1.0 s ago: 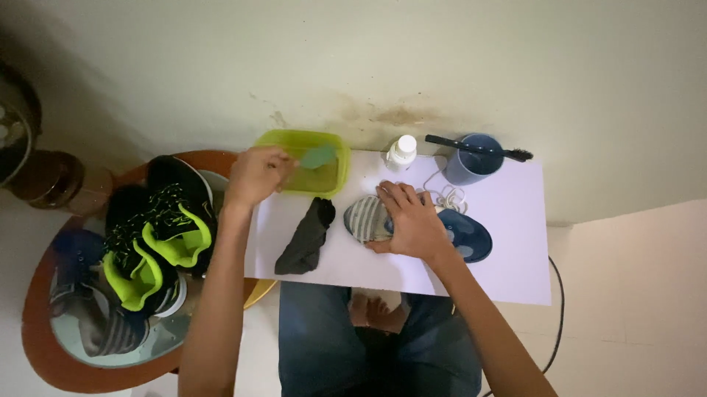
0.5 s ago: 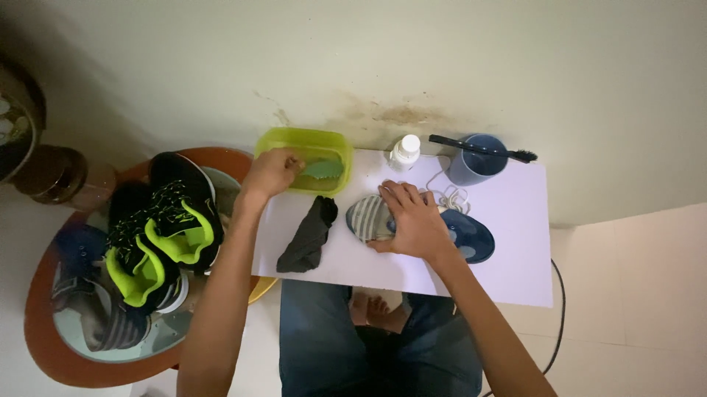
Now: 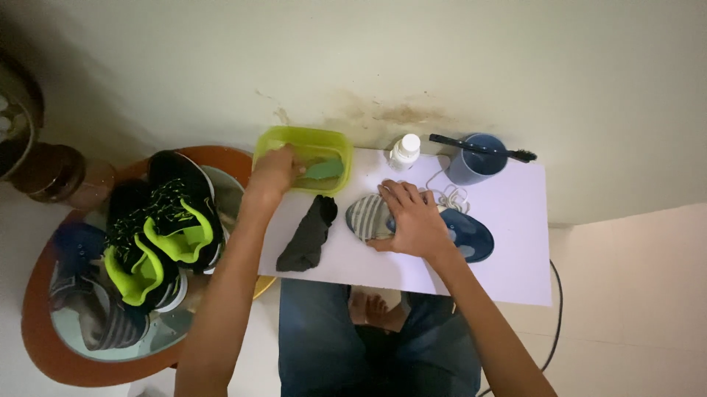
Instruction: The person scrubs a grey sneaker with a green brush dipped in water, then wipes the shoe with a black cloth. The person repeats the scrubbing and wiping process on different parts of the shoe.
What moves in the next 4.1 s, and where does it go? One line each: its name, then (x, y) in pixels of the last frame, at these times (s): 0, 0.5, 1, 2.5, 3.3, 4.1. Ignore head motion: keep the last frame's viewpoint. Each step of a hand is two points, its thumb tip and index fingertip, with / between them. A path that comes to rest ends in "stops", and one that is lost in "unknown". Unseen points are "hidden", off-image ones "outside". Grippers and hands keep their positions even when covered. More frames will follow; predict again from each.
green brush: (310, 170) (303, 162) (288, 170) (371, 228) (361, 230) (357, 233)
left hand: (298, 171)/(295, 169) (293, 169)/(297, 161) (287, 189)/(277, 169) (375, 250)/(367, 233) (359, 247)/(351, 241) (355, 258)/(348, 242)

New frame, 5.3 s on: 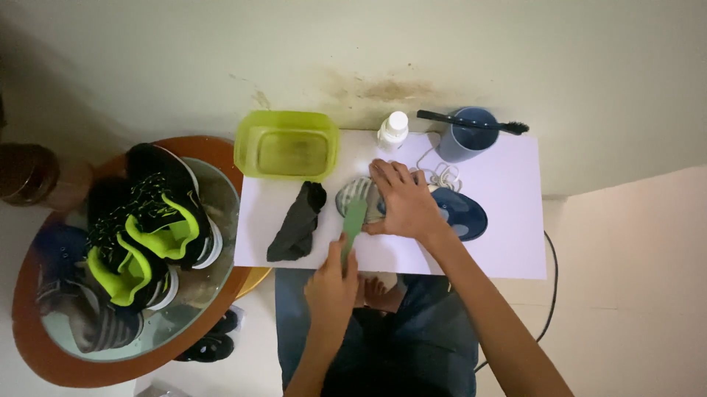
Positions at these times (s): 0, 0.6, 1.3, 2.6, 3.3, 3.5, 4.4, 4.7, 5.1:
green brush: (351, 229) (358, 201) (363, 203) (262, 164) stops
grey striped sneaker with blue insole: (412, 208) (412, 210) (412, 210) (411, 209) (411, 210) (413, 204) (413, 211) (403, 218) (404, 240)
black cloth: (297, 224) (297, 224) (297, 224) (297, 224) (314, 227) (335, 242) (375, 227) (335, 217) (344, 219)
left hand: (354, 256)/(344, 240) (356, 221)/(352, 216) (362, 225)/(356, 215) (259, 174)/(244, 161) (316, 254)/(315, 219) (342, 270)/(334, 236) (375, 235)/(380, 225) (337, 217)/(339, 198) (339, 240)/(340, 210)
right hand: (363, 233)/(372, 168) (364, 226)/(372, 177) (372, 217)/(375, 184) (362, 229)/(369, 167) (374, 229)/(367, 166) (377, 221)/(382, 155) (389, 224)/(432, 141) (382, 237)/(404, 156) (361, 256)/(358, 191)

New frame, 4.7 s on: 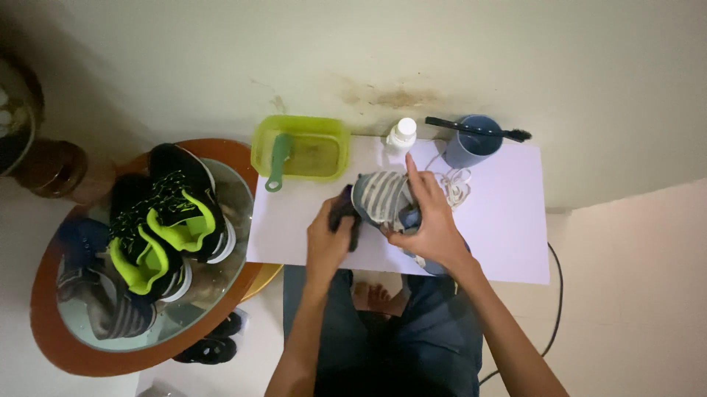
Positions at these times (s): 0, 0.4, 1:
grey striped sneaker with blue insole: (410, 216) (410, 239) (410, 235)
black cloth: (345, 215) (353, 216) (364, 190)
left hand: (346, 215)/(349, 197) (348, 237)/(350, 207) (363, 196)/(361, 175)
right hand: (389, 234)/(412, 157) (368, 254)/(367, 191) (372, 250)/(377, 183)

